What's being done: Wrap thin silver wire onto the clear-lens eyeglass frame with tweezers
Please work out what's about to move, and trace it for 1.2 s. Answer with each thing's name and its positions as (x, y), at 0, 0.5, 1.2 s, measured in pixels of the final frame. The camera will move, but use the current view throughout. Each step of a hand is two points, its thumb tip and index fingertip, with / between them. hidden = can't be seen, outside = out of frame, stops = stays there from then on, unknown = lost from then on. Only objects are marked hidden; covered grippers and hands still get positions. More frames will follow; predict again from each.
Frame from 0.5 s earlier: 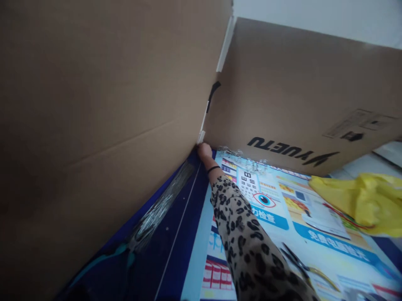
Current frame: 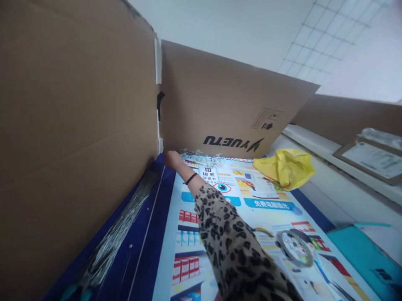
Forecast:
clump of bent silver wire pieces: (170, 156) (214, 158) (221, 158)
right hand: (164, 160)/(166, 156) (209, 161)/(210, 159) unknown

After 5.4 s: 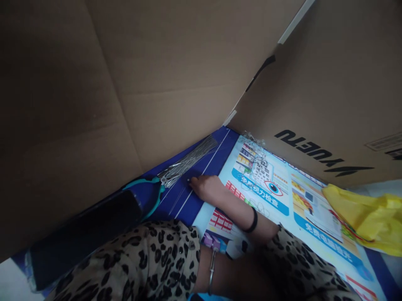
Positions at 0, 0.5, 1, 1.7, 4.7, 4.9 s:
right hand: (190, 186)/(195, 187) (196, 168)/(201, 180) (182, 179)/(186, 178) (379, 295)/(366, 291) (270, 263)/(260, 252) outside

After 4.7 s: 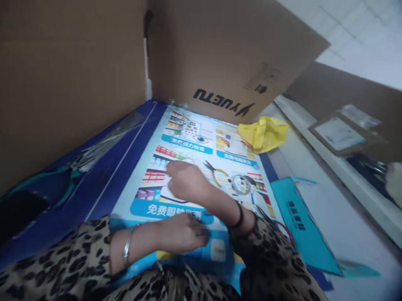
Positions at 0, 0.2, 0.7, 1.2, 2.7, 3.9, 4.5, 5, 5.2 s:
right hand: (175, 180)/(170, 178) (247, 182)/(243, 181) (248, 184)/(246, 185) (197, 194)/(194, 189) (204, 200)/(200, 199) (206, 200)/(203, 197) (205, 200)/(203, 207) (208, 199)/(204, 197) (223, 192)/(217, 189)

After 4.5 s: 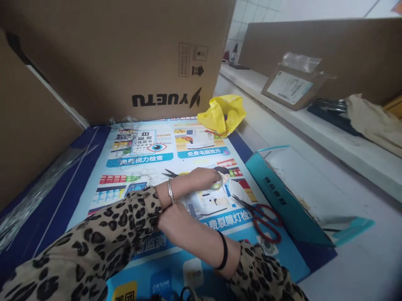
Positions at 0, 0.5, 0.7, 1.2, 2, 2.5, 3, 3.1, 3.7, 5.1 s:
bundle of short thin silver wires: (178, 230) (178, 230) (178, 230) (178, 230) (183, 227) (154, 232) (151, 232) (150, 234) (150, 235) (151, 239)
left hand: (213, 181)/(216, 186) (147, 179)/(148, 181) (124, 184)/(127, 183) (123, 189)/(128, 188) (147, 202)/(153, 187) (142, 221)/(147, 221) (131, 243)/(133, 240) (130, 242)/(130, 244) (122, 223)/(130, 222) (144, 225)/(147, 217)
right hand: (164, 219)/(164, 228) (169, 215)/(165, 214) (184, 201)/(178, 199) (218, 176)/(216, 177) (193, 219)/(190, 216) (165, 229)/(166, 233) (168, 237)/(169, 233) (167, 237)/(168, 237) (167, 235)/(169, 239) (182, 222)/(182, 227)

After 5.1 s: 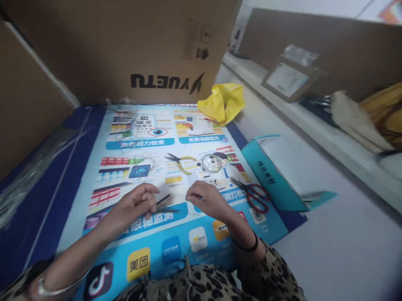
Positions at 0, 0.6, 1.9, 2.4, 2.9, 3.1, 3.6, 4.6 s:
bundle of short thin silver wires: (165, 211) (165, 211) (160, 214) (161, 214) (159, 215) (160, 218) (162, 220) (160, 215)
left hand: (158, 198)/(159, 193) (152, 206)/(153, 196) (148, 213)/(148, 213) (149, 216)/(147, 213) (150, 216)/(150, 216) (151, 218)/(151, 217) (153, 220)/(149, 223) (151, 213)/(155, 212)
right hand: (191, 197)/(191, 201) (230, 186)/(228, 180) (196, 211)/(193, 216) (196, 206)/(187, 211) (200, 209)/(195, 213) (189, 203)/(191, 209) (170, 202)/(171, 206) (172, 205)/(169, 210)

